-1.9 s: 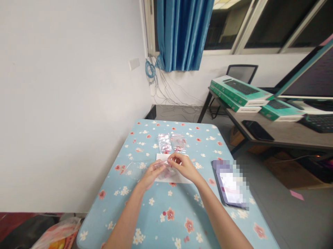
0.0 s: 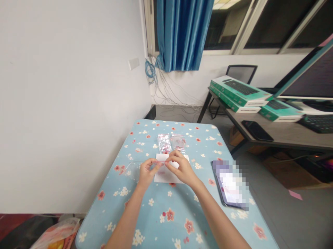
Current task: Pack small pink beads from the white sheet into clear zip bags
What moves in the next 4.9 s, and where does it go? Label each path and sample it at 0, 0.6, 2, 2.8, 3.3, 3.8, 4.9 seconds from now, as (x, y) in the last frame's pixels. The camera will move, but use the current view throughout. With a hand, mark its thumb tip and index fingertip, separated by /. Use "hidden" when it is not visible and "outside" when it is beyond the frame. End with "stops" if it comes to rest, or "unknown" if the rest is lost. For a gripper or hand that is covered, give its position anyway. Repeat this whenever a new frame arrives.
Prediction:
clear zip bag: (163, 169) (163, 168) (166, 145) stops
clear zip bag: (133, 171) (133, 171) (133, 171) (133, 171) (136, 177) (140, 169) (158, 158)
left hand: (161, 163)/(160, 164) (164, 164)/(164, 164) (162, 139)/(162, 140) (138, 168)/(138, 158) (141, 185)/(145, 166) (147, 174)/(146, 160) (159, 161)/(154, 150)
right hand: (166, 163)/(165, 165) (166, 163)/(165, 163) (171, 139)/(170, 140) (160, 167)/(158, 166) (147, 179)/(144, 177) (150, 175)/(145, 170) (172, 157)/(168, 153)

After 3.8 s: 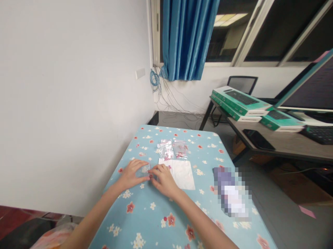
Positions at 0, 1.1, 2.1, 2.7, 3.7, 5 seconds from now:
clear zip bag: (144, 171) (162, 160) (160, 163) stops
left hand: (149, 178)/(149, 164) (161, 166)/(157, 154) (163, 168)/(159, 156) stops
right hand: (152, 179)/(147, 174) (174, 162)/(170, 158) (171, 166)/(171, 165) (166, 164)/(165, 163) (172, 167)/(170, 166) (171, 168)/(170, 166)

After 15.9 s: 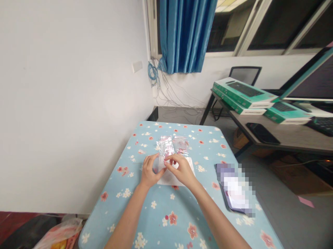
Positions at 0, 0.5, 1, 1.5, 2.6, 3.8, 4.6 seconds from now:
clear zip bag: (159, 164) (159, 164) (162, 166) (165, 168) (165, 170) (169, 165) (166, 148)
left hand: (164, 166)/(159, 155) (162, 165)/(157, 155) (162, 165)/(157, 156) (158, 162)/(158, 166) (161, 164)/(161, 165) (163, 165)/(167, 158) (158, 142)/(163, 143)
right hand: (166, 162)/(164, 162) (163, 167)/(166, 162) (169, 162)/(169, 165) (171, 161)/(171, 163) (168, 164)/(168, 164) (174, 162)/(174, 163) (168, 168)/(165, 161)

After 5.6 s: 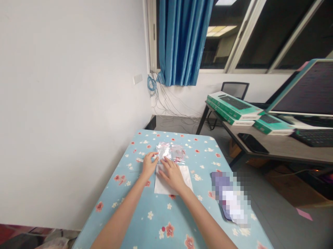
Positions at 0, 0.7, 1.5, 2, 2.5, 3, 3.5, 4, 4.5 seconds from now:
left hand: (158, 157)/(158, 154) (166, 172)/(166, 170) stops
right hand: (161, 171)/(161, 161) (179, 175)/(180, 179) stops

